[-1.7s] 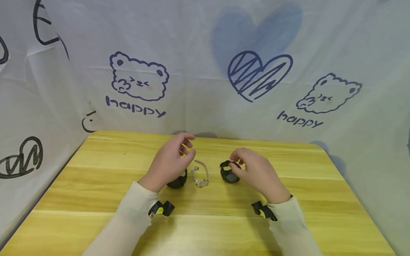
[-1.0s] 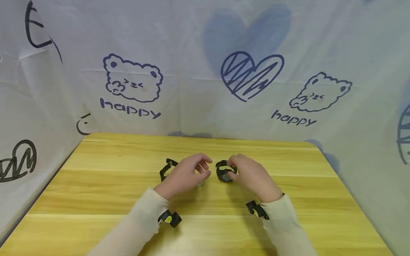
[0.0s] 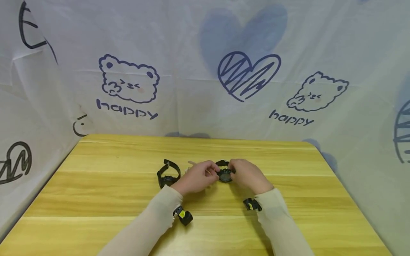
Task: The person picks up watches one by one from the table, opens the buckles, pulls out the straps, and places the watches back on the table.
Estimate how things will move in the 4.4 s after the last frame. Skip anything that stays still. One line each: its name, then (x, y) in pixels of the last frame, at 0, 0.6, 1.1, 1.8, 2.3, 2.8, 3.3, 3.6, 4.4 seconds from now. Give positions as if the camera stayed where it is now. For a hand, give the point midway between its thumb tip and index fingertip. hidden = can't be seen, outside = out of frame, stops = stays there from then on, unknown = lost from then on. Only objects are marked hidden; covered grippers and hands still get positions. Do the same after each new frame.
black digital sports watch: (224, 173) (222, 171) (220, 163) (215, 163) (208, 170) (200, 178) (196, 183) (194, 168) (194, 175)
left hand: (217, 171) (214, 166) (208, 158) (206, 159) (202, 159) (196, 167) (190, 173) (190, 162) (196, 166)
right hand: (227, 171) (225, 171) (223, 166) (218, 167) (212, 173) (204, 172) (198, 165) (198, 159) (196, 164)

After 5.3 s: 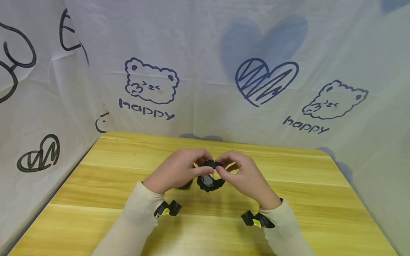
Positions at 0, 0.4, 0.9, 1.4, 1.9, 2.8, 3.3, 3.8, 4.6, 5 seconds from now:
left hand: (212, 165) (214, 165) (211, 165) (211, 168) (209, 167) (204, 174) (212, 174) (209, 174) (210, 174) (213, 173)

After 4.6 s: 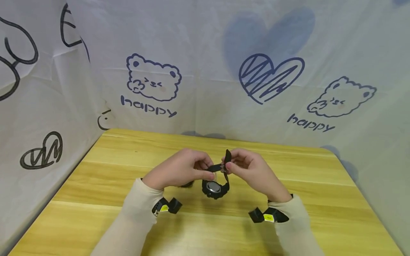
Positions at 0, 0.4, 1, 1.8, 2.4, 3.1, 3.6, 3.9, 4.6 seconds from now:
right hand: (222, 162) (216, 164) (221, 162) (215, 170) (215, 170) (215, 169) (215, 168) (218, 166) (218, 164)

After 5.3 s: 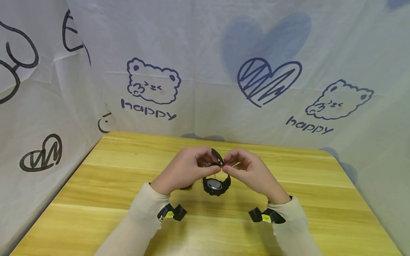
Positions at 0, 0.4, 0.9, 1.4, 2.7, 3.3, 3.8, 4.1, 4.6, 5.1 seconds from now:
black digital sports watch: (216, 181) (217, 179) (216, 178) (216, 176) (215, 177) (216, 178) (215, 176) (216, 172) (222, 181) (214, 176)
left hand: (217, 165) (217, 162) (217, 162) (217, 156) (220, 156) (217, 158) (216, 155) (216, 155) (220, 161) (215, 160)

